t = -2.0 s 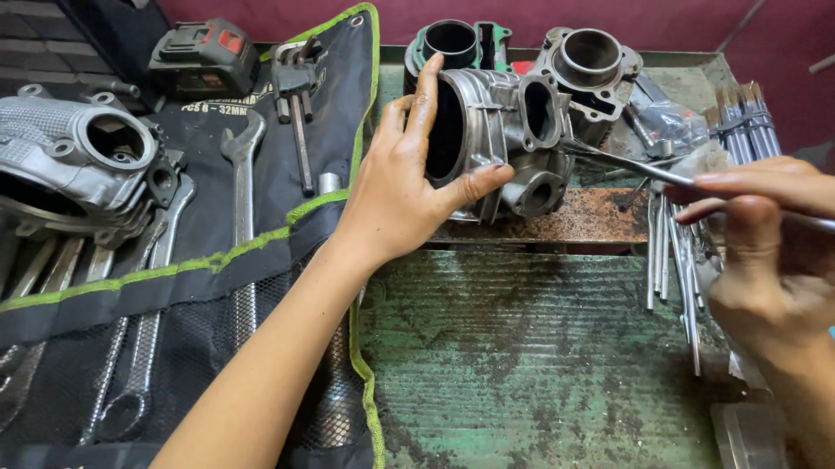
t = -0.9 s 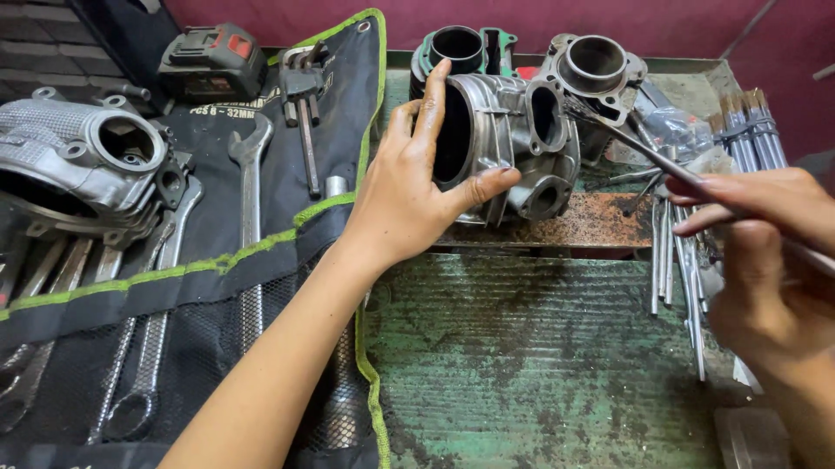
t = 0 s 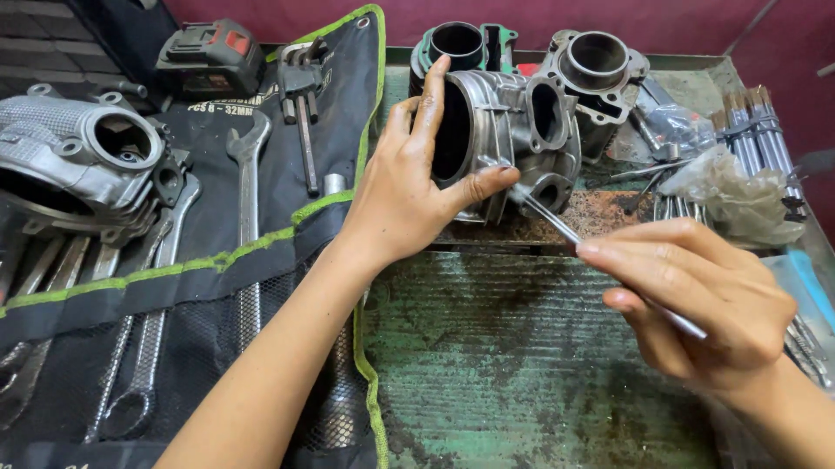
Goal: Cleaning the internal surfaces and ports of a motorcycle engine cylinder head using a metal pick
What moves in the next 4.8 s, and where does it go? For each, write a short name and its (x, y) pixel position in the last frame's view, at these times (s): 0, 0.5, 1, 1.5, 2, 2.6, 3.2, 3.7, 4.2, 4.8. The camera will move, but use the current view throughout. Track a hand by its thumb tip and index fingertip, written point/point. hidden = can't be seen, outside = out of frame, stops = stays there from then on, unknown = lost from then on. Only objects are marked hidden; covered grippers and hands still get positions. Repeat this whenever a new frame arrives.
thin metal pick with brush tip: (607, 262) (664, 254) (618, 300) (629, 276) (653, 263) (624, 306) (602, 303) (605, 318) (628, 303) (593, 311)
right hand: (615, 290)/(591, 250) (690, 282)/(656, 247) (624, 315)/(593, 281) (635, 279)/(606, 268) (666, 262)/(633, 257) (627, 313)/(601, 298) (602, 324)/(576, 292) (610, 339)/(583, 308) (630, 317)/(609, 293) (594, 338)/(566, 307)

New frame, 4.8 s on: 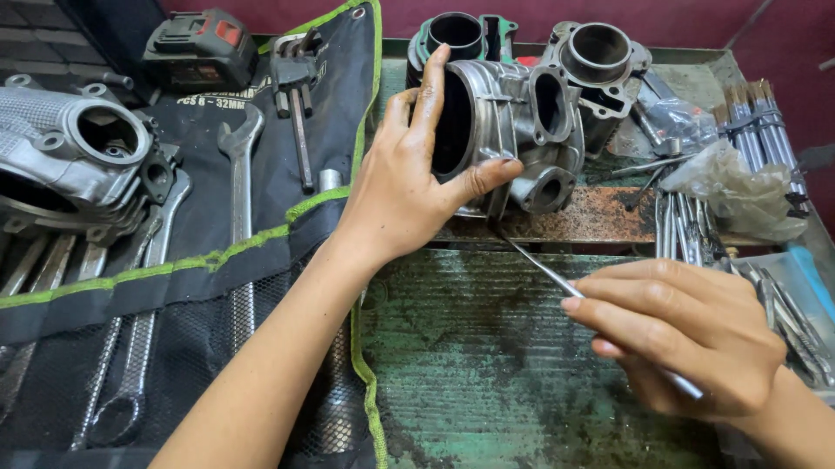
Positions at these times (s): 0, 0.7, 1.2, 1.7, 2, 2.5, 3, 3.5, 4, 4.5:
thin metal pick with brush tip: (598, 310) (620, 295) (604, 302) (606, 313) (624, 288) (662, 287) (652, 284) (607, 296) (575, 304) (636, 274)
right hand: (599, 338)/(569, 306) (627, 323)/(594, 287) (609, 331)/(577, 293) (617, 337)/(580, 309) (628, 302)/(601, 284) (677, 300)/(637, 275) (675, 313)/(647, 275) (613, 328)/(593, 293) (572, 339)/(552, 300) (648, 304)/(625, 266)

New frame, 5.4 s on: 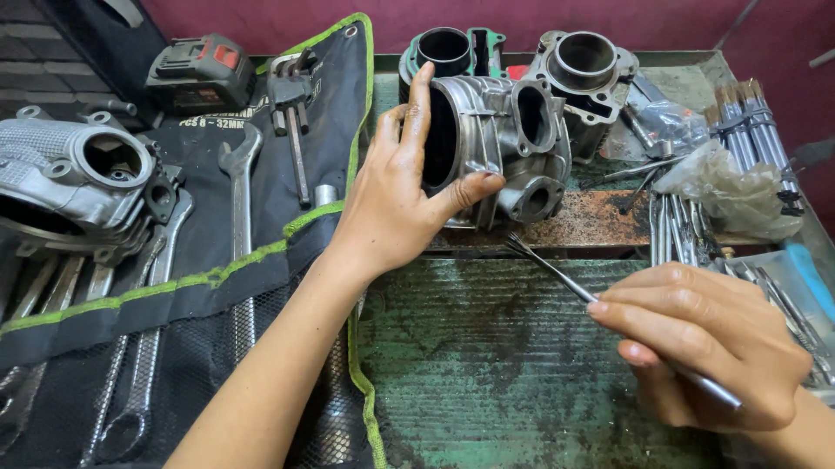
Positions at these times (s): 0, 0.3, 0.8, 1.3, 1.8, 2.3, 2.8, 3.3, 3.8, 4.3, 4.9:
thin metal pick with brush tip: (622, 322) (597, 304) (617, 288) (699, 239) (703, 226) (704, 214) (706, 218) (704, 223) (700, 205) (672, 181) (698, 213)
right hand: (632, 342)/(602, 307) (602, 329)/(572, 296) (622, 302)/(590, 282) (721, 258)/(688, 233) (730, 251)/(698, 226) (726, 226)/(684, 211) (746, 229)/(700, 219) (730, 219)/(694, 219) (728, 220)/(689, 205) (694, 193)/(666, 178) (740, 214)/(696, 214)

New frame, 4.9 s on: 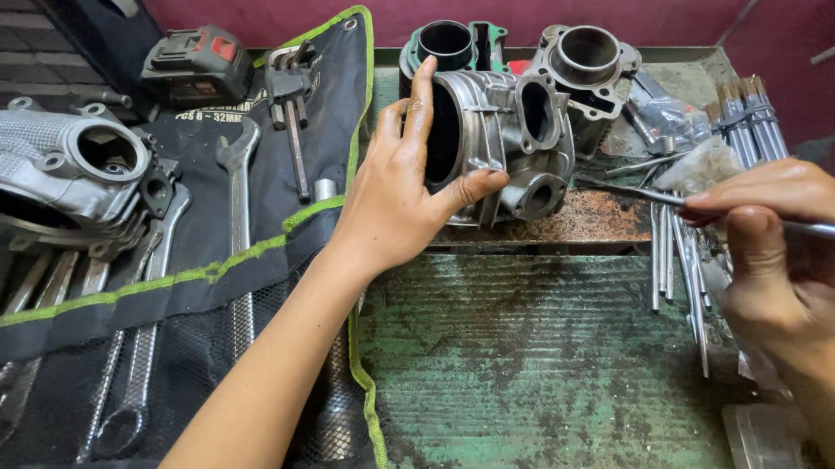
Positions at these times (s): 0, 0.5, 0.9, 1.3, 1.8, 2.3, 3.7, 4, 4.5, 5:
silver finned cylinder head: (498, 146) (497, 145) (498, 145) (497, 145) (497, 145) (497, 146) (498, 148) (497, 152) (504, 170) (507, 177)
thin metal pick with brush tip: (705, 207) (705, 190) (706, 199) (705, 215) (706, 199) (709, 199) (697, 225) (717, 189) (713, 193) (743, 193)
left hand: (500, 175)/(426, 58) (501, 174)/(426, 56) (499, 173)/(427, 56) (498, 173)/(426, 56) (500, 174)/(426, 58) (499, 174)/(426, 58) (499, 176)/(427, 59) (499, 186)/(425, 59) (513, 242)/(443, 82) (553, 204)/(496, 68)
right hand: (747, 208)/(702, 208) (740, 201)/(701, 191) (752, 201)/(701, 198) (748, 211)/(701, 212) (741, 209)/(700, 195) (761, 208)/(706, 196) (715, 216)/(677, 221) (751, 220)/(712, 190) (758, 221)/(710, 190) (790, 224)/(744, 187)

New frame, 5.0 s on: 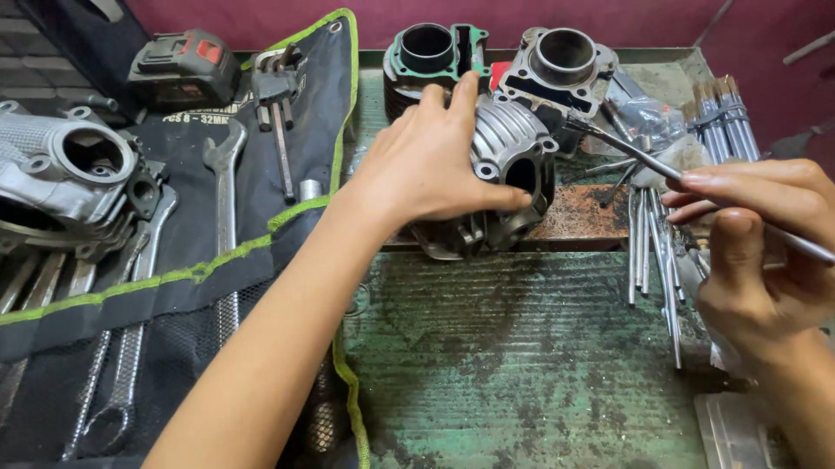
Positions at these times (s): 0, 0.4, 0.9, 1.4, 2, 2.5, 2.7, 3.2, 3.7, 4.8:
silver finned cylinder head: (485, 176) (476, 172) (445, 169) (452, 190) (456, 176) (458, 168) (450, 170) (440, 171) (443, 175) (444, 179)
thin metal pick with brush tip: (702, 189) (692, 188) (684, 172) (684, 173) (675, 181) (676, 186) (665, 194) (613, 215) (571, 248) (537, 258)
left hand: (530, 202)/(473, 70) (507, 185)/(493, 90) (443, 180)/(509, 61) (444, 183)/(525, 106) (516, 242)/(405, 103) (481, 220)/(397, 75) (464, 220)/(405, 67) (444, 218)/(407, 84) (445, 229)/(410, 86) (454, 249)/(421, 93)
right hand: (742, 218)/(704, 184) (730, 214)/(691, 186) (745, 206)/(700, 172) (737, 204)/(707, 175) (723, 206)/(684, 175) (722, 209)/(686, 183) (701, 214)/(667, 186) (621, 211)/(606, 205) (582, 256)/(562, 246) (548, 276)/(525, 253)

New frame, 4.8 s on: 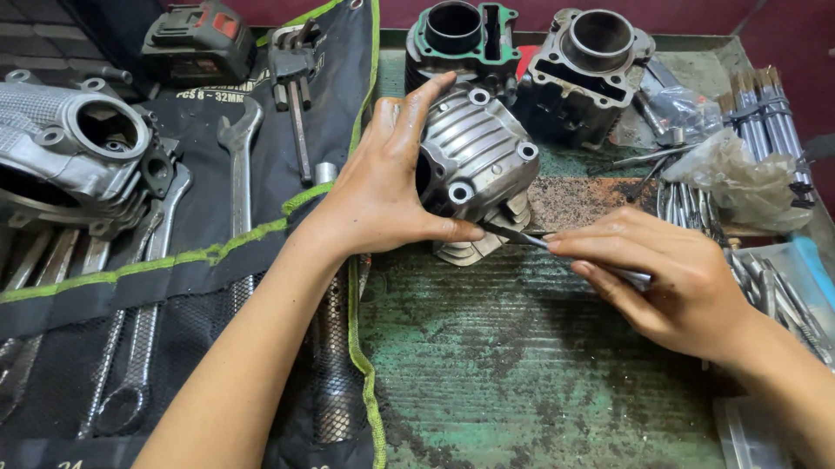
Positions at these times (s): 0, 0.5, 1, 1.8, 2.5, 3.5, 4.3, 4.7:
thin metal pick with brush tip: (568, 253) (571, 248) (609, 229) (620, 222) (650, 243) (611, 249) (602, 257) (619, 261)
left hand: (477, 240)/(452, 75) (451, 253)/(431, 73) (471, 242)/(445, 76) (475, 198)/(439, 91) (485, 175)/(424, 102) (480, 195)/(428, 95) stops
right hand: (579, 272)/(555, 247) (583, 270)/(558, 244) (617, 237)/(596, 224) (629, 226)/(608, 218) (667, 247)/(642, 233) (619, 263)/(602, 248) (600, 269)/(597, 257) (615, 277)/(609, 252)

